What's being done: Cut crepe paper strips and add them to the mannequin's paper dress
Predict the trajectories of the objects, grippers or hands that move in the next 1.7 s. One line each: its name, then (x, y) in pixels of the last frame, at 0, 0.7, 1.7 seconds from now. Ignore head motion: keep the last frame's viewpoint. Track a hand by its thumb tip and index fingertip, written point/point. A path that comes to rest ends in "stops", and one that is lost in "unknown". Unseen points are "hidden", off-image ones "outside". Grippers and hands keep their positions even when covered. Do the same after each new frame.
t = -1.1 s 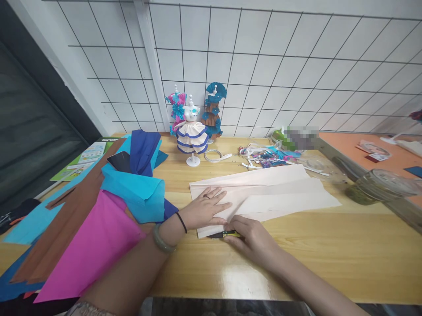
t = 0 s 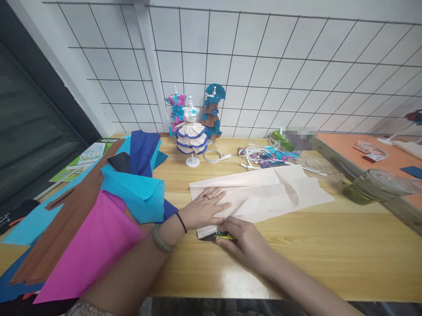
thread snips: (218, 236) (214, 238) (256, 244)
right hand: (220, 239)/(219, 235) (216, 241)/(216, 237) (263, 253)/(254, 238)

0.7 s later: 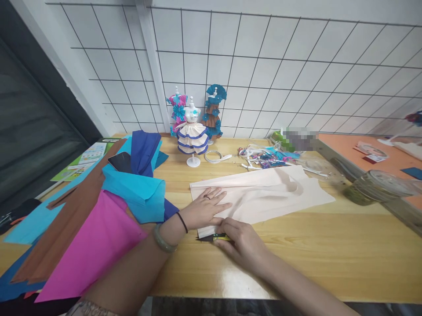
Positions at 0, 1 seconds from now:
thread snips: (215, 238) (257, 244)
right hand: (217, 241)/(217, 237) (264, 253)/(255, 239)

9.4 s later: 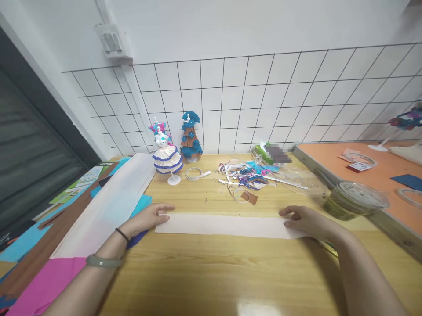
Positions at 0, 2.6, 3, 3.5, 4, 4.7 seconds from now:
left hand: (173, 218)/(176, 208) (169, 216)/(170, 208) stops
right hand: (286, 226)/(281, 218) (271, 256)/(254, 202) (301, 217)/(301, 210) (299, 219)/(297, 219) (298, 211)/(295, 207) (306, 212)/(308, 206)

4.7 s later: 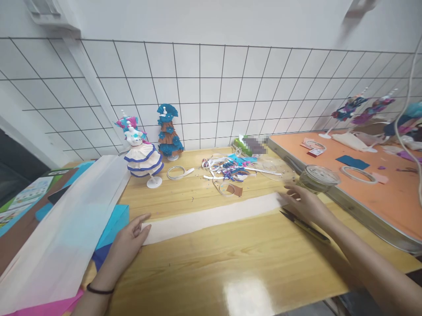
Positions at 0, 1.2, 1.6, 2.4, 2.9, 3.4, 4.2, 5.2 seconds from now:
left hand: (153, 224)/(151, 216) (133, 217)/(133, 214) (144, 223)/(143, 220) (149, 228)/(148, 235) (150, 225)/(151, 228) (132, 176)/(119, 167) (143, 149)/(135, 148) (141, 152)/(133, 146)
right hand: (283, 196)/(284, 190) (267, 209)/(266, 200) unknown

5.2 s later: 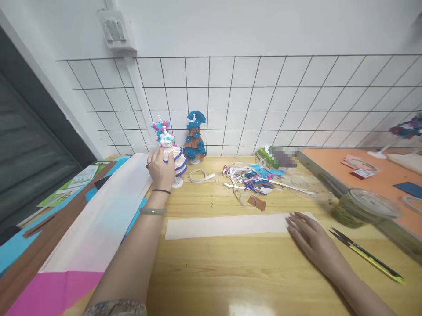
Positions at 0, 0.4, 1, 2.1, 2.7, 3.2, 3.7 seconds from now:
thin roll of white tape: (196, 176) (196, 176) (196, 176) (211, 173) (212, 196) (208, 197) (204, 202)
left hand: (171, 154)/(164, 148) (142, 164)/(145, 157) (195, 207)/(200, 206) (189, 207)/(192, 203) (202, 220)/(202, 218) (195, 216)/(197, 220) (198, 222)/(203, 224)
right hand: (291, 231)/(287, 220) (294, 229)/(287, 217) (235, 198)/(227, 196) (215, 171)/(213, 176) (217, 191)/(217, 191) (215, 194)/(216, 193) (214, 202)/(214, 196)

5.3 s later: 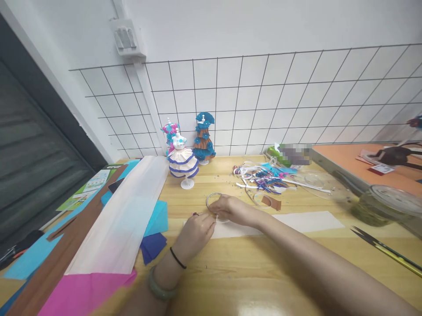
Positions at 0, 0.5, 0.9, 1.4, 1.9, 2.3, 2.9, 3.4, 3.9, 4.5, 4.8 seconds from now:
thread snips: (369, 238) (369, 238) (369, 238) (369, 238) (369, 238) (369, 238) (362, 235) (358, 234) (230, 215) (235, 246) (233, 243)
right hand: (216, 213)/(215, 218) (220, 211)/(214, 218) (229, 192)/(222, 189) (224, 218)/(221, 217) (226, 213)/(223, 216) (248, 203)/(243, 205) (345, 227)/(344, 233) (354, 231)/(347, 230) (222, 219)/(221, 220) (224, 225)/(220, 245) (220, 220)/(219, 235)

